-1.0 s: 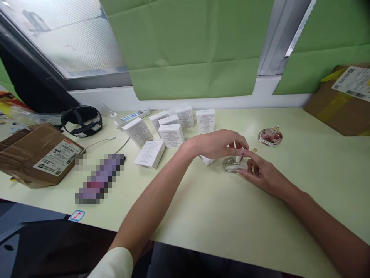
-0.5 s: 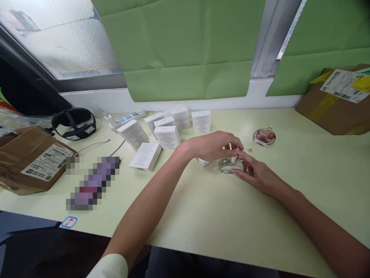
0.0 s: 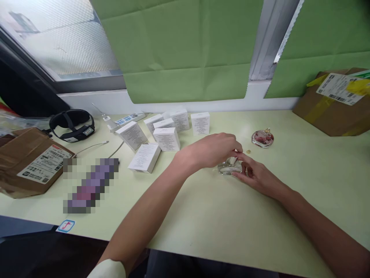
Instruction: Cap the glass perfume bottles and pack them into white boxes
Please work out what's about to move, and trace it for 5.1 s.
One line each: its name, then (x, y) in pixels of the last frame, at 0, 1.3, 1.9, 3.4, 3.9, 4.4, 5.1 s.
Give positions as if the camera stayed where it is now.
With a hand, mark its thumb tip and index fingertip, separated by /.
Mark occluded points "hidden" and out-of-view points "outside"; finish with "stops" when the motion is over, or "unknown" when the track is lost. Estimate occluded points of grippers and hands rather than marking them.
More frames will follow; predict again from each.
clear round glass perfume bottle: (230, 166) (252, 136) (248, 118) hidden (290, 122) (281, 130) (282, 130)
white printed perfume box: hidden (214, 148) (211, 145) (213, 148) (212, 168) stops
white folded cardboard insert: (166, 115) (166, 115) (166, 115) (166, 115) (166, 115) (166, 115) (177, 76)
left hand: (239, 153)/(237, 162) (216, 160)/(212, 140) (216, 158)/(206, 131) (216, 152)/(202, 139) (214, 152)/(207, 152) (174, 81)/(173, 80) (176, 72)/(173, 72)
right hand: (235, 174)/(231, 156) (256, 135)/(250, 128) (254, 115)/(252, 115) unknown

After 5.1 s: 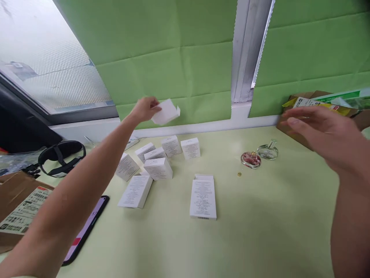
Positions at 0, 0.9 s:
white folded cardboard insert: (166, 113) (216, 172)
left hand: (165, 108)/(163, 108) (201, 177)/(198, 163)
right hand: (287, 121)/(284, 116) (223, 175)/(217, 167)

